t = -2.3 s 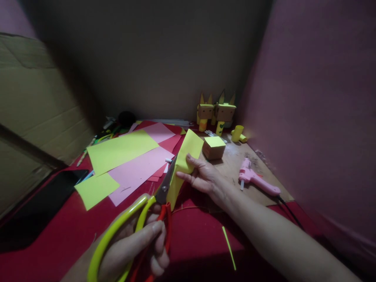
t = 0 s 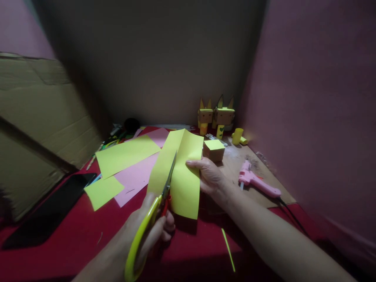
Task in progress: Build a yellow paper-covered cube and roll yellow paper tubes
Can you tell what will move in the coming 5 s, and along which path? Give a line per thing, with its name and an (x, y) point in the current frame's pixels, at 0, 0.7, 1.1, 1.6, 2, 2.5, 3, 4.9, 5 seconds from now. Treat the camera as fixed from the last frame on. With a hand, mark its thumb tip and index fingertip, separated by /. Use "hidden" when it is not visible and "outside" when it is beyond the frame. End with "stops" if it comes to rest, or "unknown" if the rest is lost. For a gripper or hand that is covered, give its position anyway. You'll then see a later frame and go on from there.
yellow paper sheet: (179, 172) (178, 171) (177, 173) (178, 174) (179, 176) (179, 174) (179, 175) (180, 180) (180, 180)
left hand: (170, 207)/(167, 211) (168, 215)/(164, 219) (168, 216)/(165, 215) (172, 216)/(163, 221) (170, 215)/(165, 221) (171, 216)/(167, 211) (171, 210)/(166, 213) (162, 190)/(170, 221) (163, 190)/(169, 220)
right hand: (185, 164)/(181, 149) (186, 165)/(183, 155) (185, 165)/(182, 154) (186, 164)/(183, 154) (184, 157)/(182, 151) (181, 161)/(180, 156) (182, 161)/(180, 157) (185, 156)/(183, 154) (185, 156)/(183, 154)

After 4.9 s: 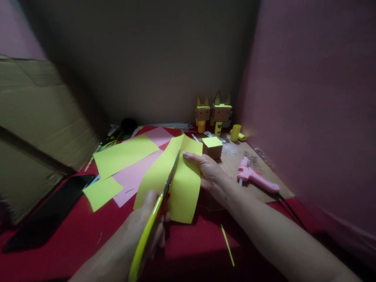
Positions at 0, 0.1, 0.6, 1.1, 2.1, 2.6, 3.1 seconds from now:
yellow and red handled scissors: (163, 195) (163, 195) (163, 193) (164, 191) stops
left hand: (160, 189)/(168, 220) (160, 189)/(168, 219) (168, 193)/(169, 213) (163, 191)/(166, 203) (162, 183)/(169, 203) (165, 186)/(170, 202) (160, 186)/(165, 209)

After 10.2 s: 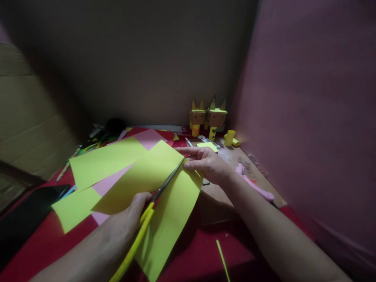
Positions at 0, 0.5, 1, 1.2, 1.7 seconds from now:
yellow and red handled scissors: hidden (152, 195) (138, 176) (134, 170) (133, 171)
yellow paper sheet: (167, 200) (166, 195) (165, 204) (162, 205) (159, 184)
right hand: (183, 169)/(173, 151) (183, 164)/(176, 147) (184, 163)/(178, 145) (185, 163)/(184, 156) (185, 153)/(179, 151)

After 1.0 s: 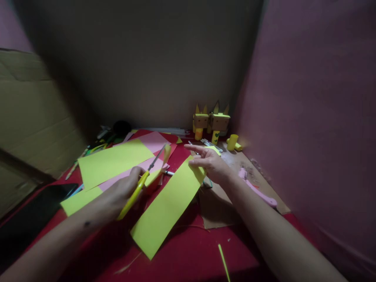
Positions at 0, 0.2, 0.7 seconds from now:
yellow paper sheet: (169, 205) (166, 205) (163, 185)
right hand: (188, 165)/(183, 148) (189, 165)/(188, 158) (190, 156)/(184, 154)

